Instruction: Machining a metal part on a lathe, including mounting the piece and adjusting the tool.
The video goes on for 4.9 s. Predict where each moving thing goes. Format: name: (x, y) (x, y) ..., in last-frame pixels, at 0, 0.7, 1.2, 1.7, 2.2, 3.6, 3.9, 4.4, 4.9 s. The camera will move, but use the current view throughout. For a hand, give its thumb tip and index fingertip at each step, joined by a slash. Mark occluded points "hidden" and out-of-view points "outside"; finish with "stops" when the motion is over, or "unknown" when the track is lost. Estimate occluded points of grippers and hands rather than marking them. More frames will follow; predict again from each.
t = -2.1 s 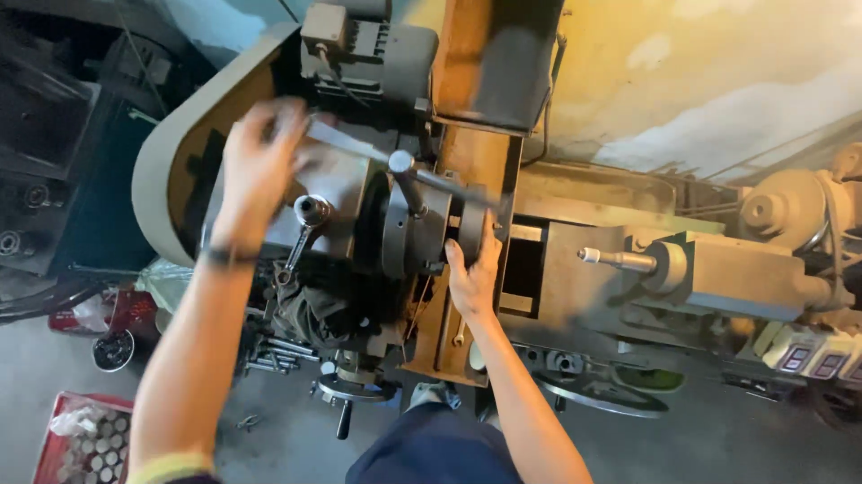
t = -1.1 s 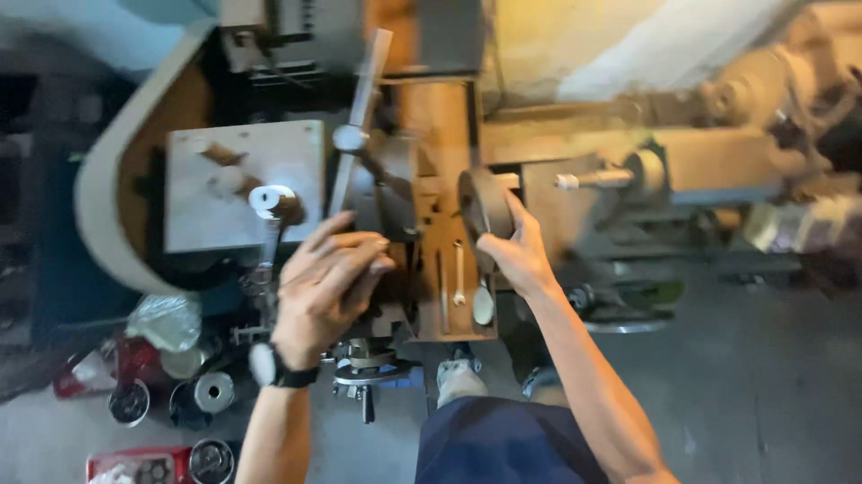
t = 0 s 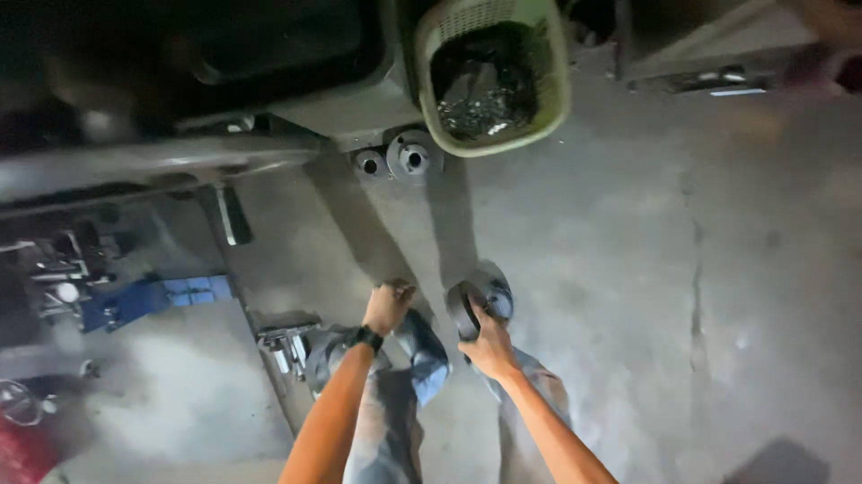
thick smooth steel disc: (465, 311) (404, 227) (368, 164) (337, 179) (337, 179) hidden hidden hidden hidden
grooved steel pulley: (370, 164) (364, 203) (284, 284) (71, 415) hidden outside outside outside outside
left hand: (408, 288)/(410, 284) (376, 212)/(372, 208) (310, 278)/(312, 275) (258, 372)/(227, 360) unknown
right hand: (463, 344)/(474, 295) (416, 249)/(410, 210) (382, 193)/(360, 173) (296, 308)/(299, 319) outside outside outside outside outside

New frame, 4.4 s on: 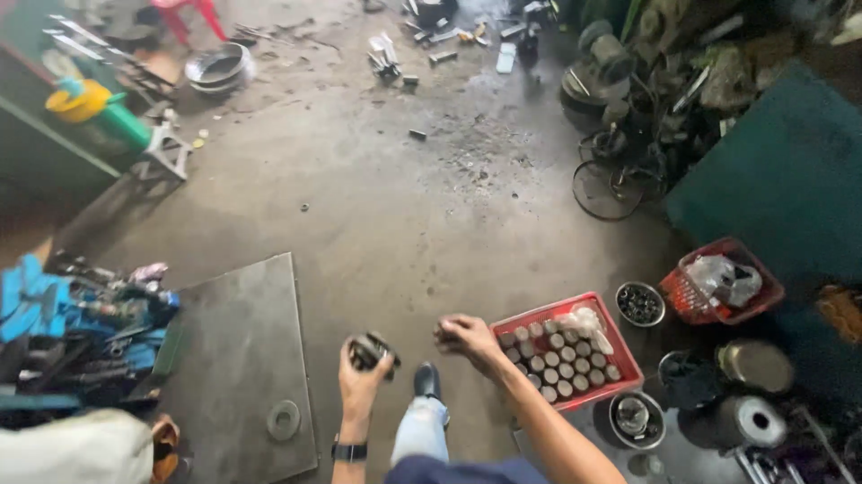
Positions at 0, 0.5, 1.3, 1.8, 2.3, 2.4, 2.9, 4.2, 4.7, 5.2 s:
grooved steel pulley: (372, 356) (456, 92) outside outside outside outside outside outside outside outside
left hand: (389, 357)/(363, 334) (462, 83)/(452, 85) outside unknown
right hand: (446, 324)/(439, 324) (506, 98)/(504, 98) outside outside outside outside outside outside outside outside

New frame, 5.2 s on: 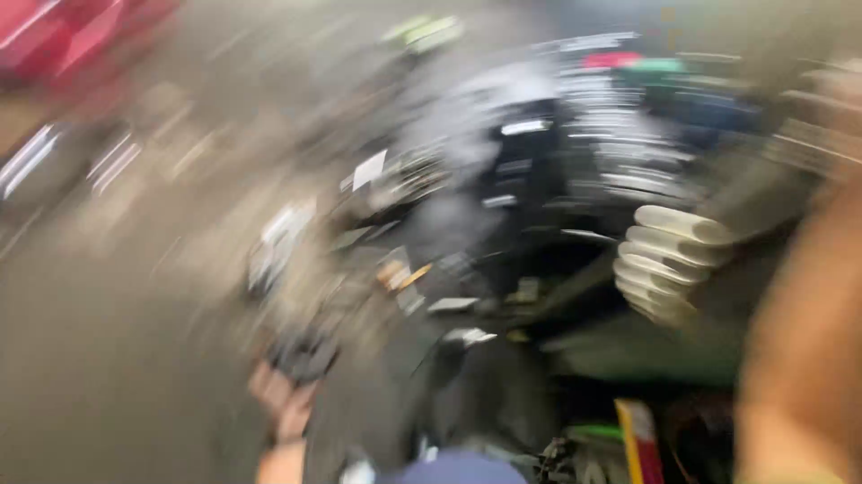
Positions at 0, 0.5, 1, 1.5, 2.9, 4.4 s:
grooved steel pulley: (302, 356) (228, 408) (235, 415) (242, 420) hidden hidden
air blow gun with coiled hose: (778, 125) outside outside hidden hidden hidden
left hand: (286, 316)/(316, 304) (241, 328)/(288, 297) (424, 199)/(474, 199) (181, 431)/(231, 384) unknown
right hand: (577, 55)/(588, 65) (465, 66)/(481, 64) outside (466, 265)/(452, 247) unknown

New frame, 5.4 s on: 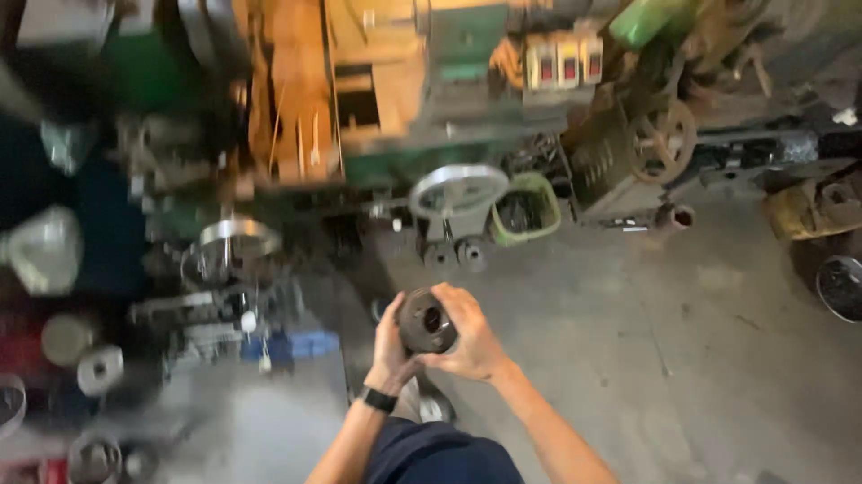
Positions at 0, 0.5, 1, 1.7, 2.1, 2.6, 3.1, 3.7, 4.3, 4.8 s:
grooved steel pulley: (427, 323) (460, 8) outside stops
left hand: (399, 294)/(427, 290) (349, 78)/(368, 70) (246, 104)/(258, 103) outside outside outside outside outside outside outside
right hand: (423, 357)/(437, 287) (438, 27)/outside (445, 1)/outside (279, 94)/(283, 61) (285, 87)/(291, 50) (276, 39)/(283, 14) (277, 42)/(270, 43) outside outside outside

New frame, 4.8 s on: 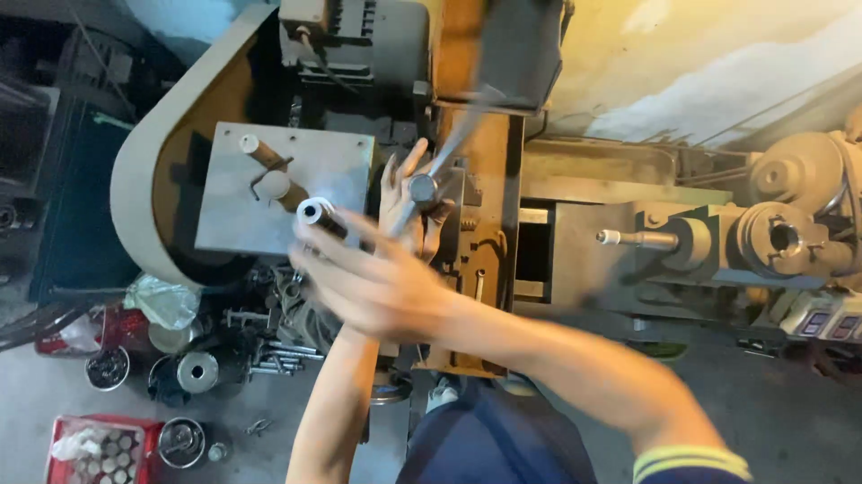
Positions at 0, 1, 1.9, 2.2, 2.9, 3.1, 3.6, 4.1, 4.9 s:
T-handle chuck key: (423, 190) hidden (448, 170) (437, 177) (412, 193) (414, 181) (426, 197) stops
left hand: (442, 196)/(439, 171) (445, 193)/(440, 172) (440, 204)/(433, 176) (446, 211)/(432, 183) (438, 206)/(435, 175) (427, 210)/(421, 181) (386, 195)/(353, 182) (490, 331)/(485, 311) (689, 376)/(687, 363)

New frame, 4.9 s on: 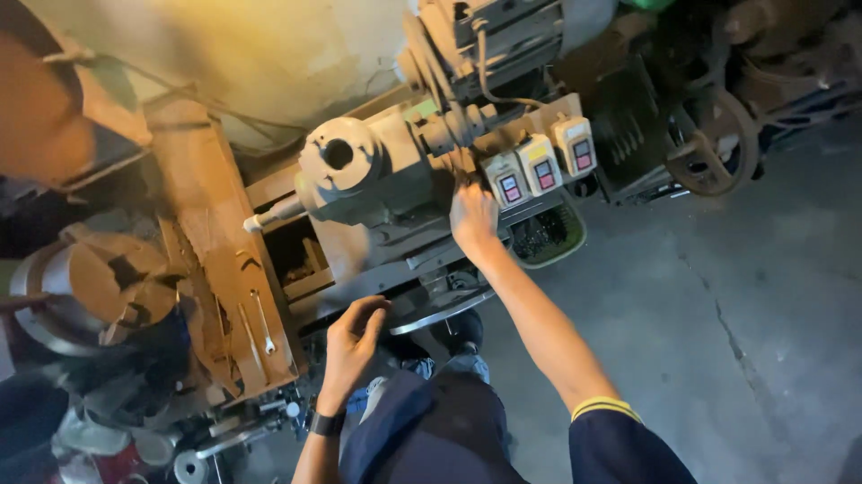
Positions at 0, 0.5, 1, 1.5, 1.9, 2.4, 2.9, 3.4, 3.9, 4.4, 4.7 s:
strip of emery cloth: (462, 169) (460, 181) (376, 340) (229, 352) (233, 331) (157, 295) (145, 293) (157, 290) (156, 288) (142, 287) (138, 286)
left hand: (382, 313)/(384, 300) (372, 321)/(374, 310) (335, 315)/(354, 300) (218, 367)/(219, 363) (180, 360)/(180, 354) (78, 339)/(14, 332) (76, 336)/(28, 323) stops
right hand: (456, 195)/(459, 182) (470, 212)/(473, 191) (418, 366)/(403, 355) (253, 350)/(251, 339) (224, 317)/(225, 312) (159, 316)/(155, 287) (157, 317)/(142, 288) (165, 316)/(157, 288) (160, 316)/(156, 287) (154, 319)/(140, 289) (151, 315)/(134, 286)

